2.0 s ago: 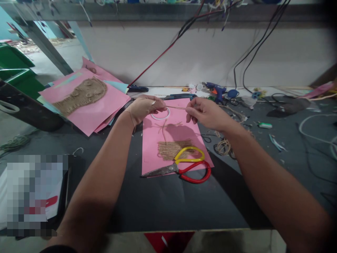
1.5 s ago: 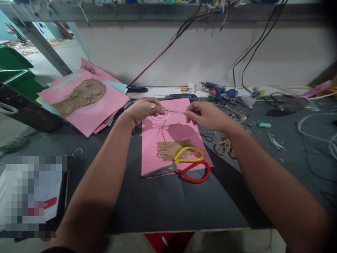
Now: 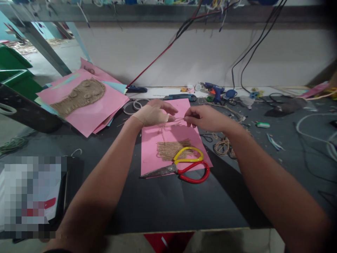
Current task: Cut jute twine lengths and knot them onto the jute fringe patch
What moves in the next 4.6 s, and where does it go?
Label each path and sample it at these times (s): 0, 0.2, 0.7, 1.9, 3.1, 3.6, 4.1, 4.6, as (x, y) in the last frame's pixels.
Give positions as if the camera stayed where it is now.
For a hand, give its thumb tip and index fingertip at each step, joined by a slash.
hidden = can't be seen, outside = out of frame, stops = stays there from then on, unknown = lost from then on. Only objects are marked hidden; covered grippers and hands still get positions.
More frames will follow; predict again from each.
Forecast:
long strand of jute twine: (180, 119) (182, 118) (182, 118) (181, 117) (182, 118) (182, 118) (185, 119) (187, 114)
left hand: (174, 119)/(178, 114) (179, 125)/(183, 118) (177, 120)/(180, 121) (177, 119)/(178, 121) (179, 120)/(181, 122) stops
right hand: (185, 120)/(187, 123) (185, 119)/(187, 123) (185, 120)/(187, 123) (184, 119)/(183, 119) (184, 120)/(185, 118) (185, 119)/(186, 120) (189, 122)/(187, 123) (218, 127)/(218, 126)

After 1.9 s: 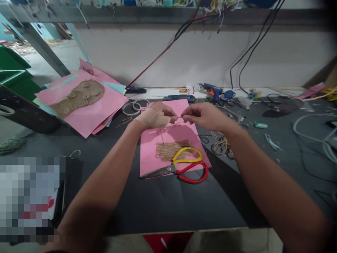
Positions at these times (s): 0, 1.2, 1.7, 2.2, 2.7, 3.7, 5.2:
scissors with red and yellow handles: (175, 167) (175, 167) (175, 167) (175, 167) (175, 167) (169, 170) (194, 130)
long strand of jute twine: (180, 117) (181, 118) (181, 118) (183, 120) (186, 114) (183, 116) (176, 101)
right hand: (183, 119)/(182, 119) (182, 121)/(183, 119) (184, 119)/(184, 120) (187, 122)/(186, 124) (216, 127)/(216, 127) (181, 160)/(176, 164) (198, 123)/(189, 138)

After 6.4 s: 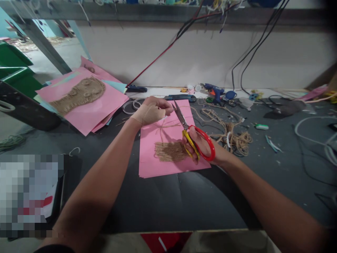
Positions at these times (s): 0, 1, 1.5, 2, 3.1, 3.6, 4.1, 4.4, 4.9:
scissors with red and yellow handles: (187, 129) (186, 129) (185, 130) (199, 120) (178, 161) stops
long strand of jute twine: (180, 107) (181, 107) (181, 112) (181, 112) (181, 112) (181, 112) (178, 109) (179, 112) (179, 97)
cut length of jute twine: hidden hidden (162, 121) (160, 127) (161, 124) (160, 121) (151, 117) (152, 113) (157, 106)
left hand: (172, 112)/(171, 115) (173, 109)/(172, 111) (172, 109)/(171, 111) (165, 121)/(164, 123) (164, 118)/(168, 116) (162, 114)/(168, 110) (160, 107)/(163, 106) (161, 106)/(162, 102) (159, 96)/(161, 93)
right hand: (190, 129)/(186, 145) (186, 131)/(188, 148) (182, 133)/(187, 148) (192, 124)/(194, 133) (188, 164)/(182, 156) (187, 132)/(187, 133) (179, 112)/(177, 109) (180, 112)/(179, 114) (182, 100)/(178, 97)

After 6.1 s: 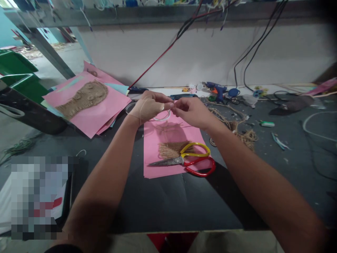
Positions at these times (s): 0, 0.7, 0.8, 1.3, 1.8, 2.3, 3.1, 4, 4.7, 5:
long strand of jute twine: (174, 104) (175, 109) (174, 109) (173, 105) (170, 104) (171, 103) (176, 104) (178, 112) (184, 117) (182, 117)
cut length of jute twine: (142, 111) (145, 111) (145, 111) (141, 110) (138, 110) (136, 112) (134, 115) (143, 116) stops
left hand: (173, 106)/(173, 104) (174, 110)/(172, 109) (173, 111)/(173, 110) (172, 105)/(171, 105) (170, 103)/(169, 103) (164, 98)/(163, 100) (162, 97)/(160, 101) (177, 114)/(178, 114) (172, 116)/(174, 119) (170, 117)/(172, 117)
right hand: (172, 110)/(173, 112) (174, 114)/(175, 118) (175, 114)/(175, 118) (171, 112)/(173, 110) (169, 109)/(171, 108) (174, 104)/(178, 106) (184, 106)/(186, 109) (180, 112)/(182, 114) (191, 112)/(191, 111) (198, 161)/(196, 155)

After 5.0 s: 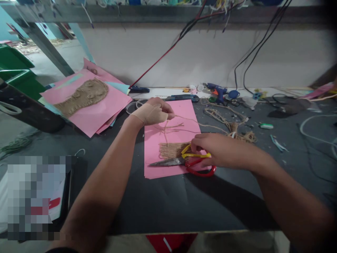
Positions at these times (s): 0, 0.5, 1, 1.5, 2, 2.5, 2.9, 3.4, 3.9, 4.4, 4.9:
scissors with red and yellow handles: (184, 161) (185, 162) (200, 122) (193, 130) (191, 132) (191, 131) (190, 131) (190, 131) (189, 131) (191, 133) (190, 144)
long strand of jute twine: (184, 118) (185, 120) (183, 115) (182, 107) (187, 114) (187, 113) (187, 113) (187, 111) (187, 111) (188, 114) (203, 116)
left hand: (172, 117)/(174, 118) (171, 118)/(172, 121) (170, 113)/(172, 114) (172, 106)/(171, 107) (175, 114)/(175, 115) (175, 114)/(175, 115) (175, 113)/(175, 115) (176, 114)/(176, 115) (175, 114)/(175, 115) (175, 114)/(175, 115) (168, 117)/(170, 117)
right hand: (200, 162)/(198, 156) (207, 165)/(201, 161) (219, 128)/(196, 136) (207, 130)/(191, 144) (200, 135)/(192, 150) (194, 135)/(191, 149) (192, 137)/(194, 152) (190, 138)/(191, 151) (190, 138)/(191, 150) (188, 140)/(194, 155) (189, 159)/(193, 153)

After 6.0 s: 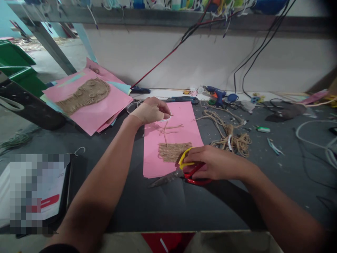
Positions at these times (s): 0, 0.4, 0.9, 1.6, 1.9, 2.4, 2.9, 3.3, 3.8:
long strand of jute twine: (202, 117) (202, 117) (202, 117) (179, 116) (187, 108) (192, 101) (184, 123) (184, 124) (181, 122)
left hand: (168, 117)/(170, 115) (169, 119)/(170, 118) (166, 114)/(166, 113) (156, 130)/(156, 129) (156, 123)/(158, 123) (168, 127)/(169, 126) (166, 115)/(166, 113) (177, 129)/(180, 128) (175, 131)/(176, 128)
right hand: (193, 175)/(183, 171) (180, 136)/(180, 137) (165, 126)/(165, 127) (181, 120)/(180, 117) (193, 111)/(190, 107) (200, 103)/(196, 104) (189, 127)/(184, 125) (187, 125)/(183, 124) (186, 124)/(181, 123)

